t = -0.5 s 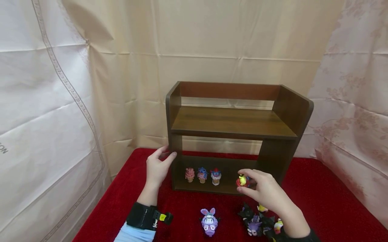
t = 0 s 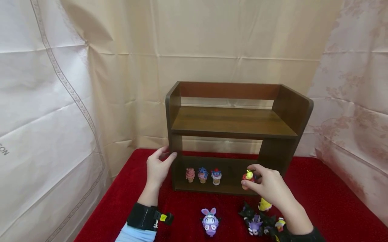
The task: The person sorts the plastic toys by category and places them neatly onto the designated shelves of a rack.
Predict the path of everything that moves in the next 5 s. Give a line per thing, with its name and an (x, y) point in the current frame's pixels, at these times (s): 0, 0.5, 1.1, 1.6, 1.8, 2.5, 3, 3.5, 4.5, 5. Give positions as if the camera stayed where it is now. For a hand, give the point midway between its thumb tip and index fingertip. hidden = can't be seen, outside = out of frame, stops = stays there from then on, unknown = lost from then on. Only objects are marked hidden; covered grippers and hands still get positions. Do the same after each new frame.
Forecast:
green alien ice cream figurine: (248, 179) (244, 173) (240, 167) (238, 166) (235, 167) (234, 172) (230, 175) stops
right hand: (245, 176) (241, 171) (238, 166) (236, 165) (234, 164) (231, 169) (228, 172) (226, 173) (227, 173) (230, 176)

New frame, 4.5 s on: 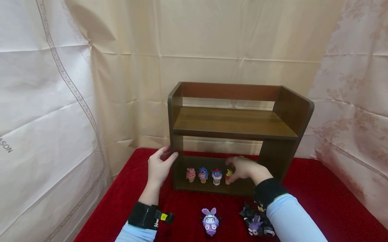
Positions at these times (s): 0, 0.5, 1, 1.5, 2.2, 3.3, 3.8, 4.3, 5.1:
right hand: (228, 173) (230, 176) (227, 177) (227, 177) (227, 171) (248, 176) (259, 182) (267, 191) (268, 200)

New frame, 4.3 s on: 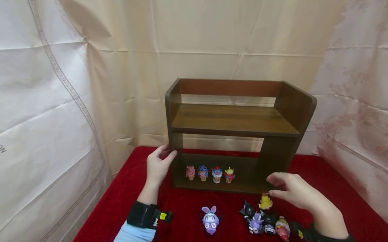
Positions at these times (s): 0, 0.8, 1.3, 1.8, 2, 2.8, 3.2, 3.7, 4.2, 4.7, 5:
white and yellow sundae figurine with red top: (266, 201) (266, 201) (265, 201) (266, 198) (265, 197) (263, 198) (265, 197) (266, 195) (266, 190) (266, 184) (264, 180)
right hand: (268, 189) (269, 199) (265, 202) (264, 202) (265, 202) (264, 205) (265, 203) (265, 197) (264, 192) (264, 186) (262, 181)

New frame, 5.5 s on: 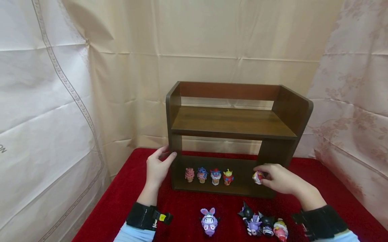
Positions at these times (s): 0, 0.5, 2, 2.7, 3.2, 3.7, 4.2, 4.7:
white and yellow sundae figurine with red top: (258, 177) (252, 175) (242, 178) stops
right hand: (257, 177) (251, 174) (242, 179) (242, 179) (243, 170) (245, 176) (243, 178) (242, 178)

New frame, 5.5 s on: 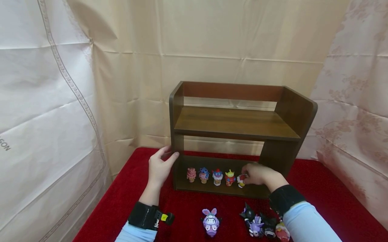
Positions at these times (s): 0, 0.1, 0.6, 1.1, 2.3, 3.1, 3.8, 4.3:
right hand: (244, 179) (244, 179) (245, 176) (252, 179) (272, 194) (279, 214) (277, 226) (277, 233)

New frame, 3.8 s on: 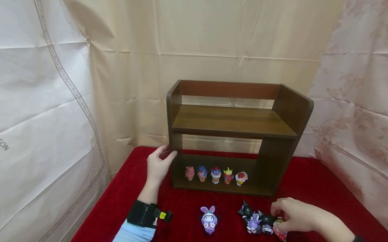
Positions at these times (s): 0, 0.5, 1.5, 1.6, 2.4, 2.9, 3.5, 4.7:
pink and yellow ice cream figurine: (279, 229) (279, 227) (279, 227) (280, 227) (283, 218) (284, 214) (284, 213) (276, 190)
right hand: (274, 223) (274, 230) (274, 231) (274, 230) (279, 217) (282, 211) (281, 209) (273, 191)

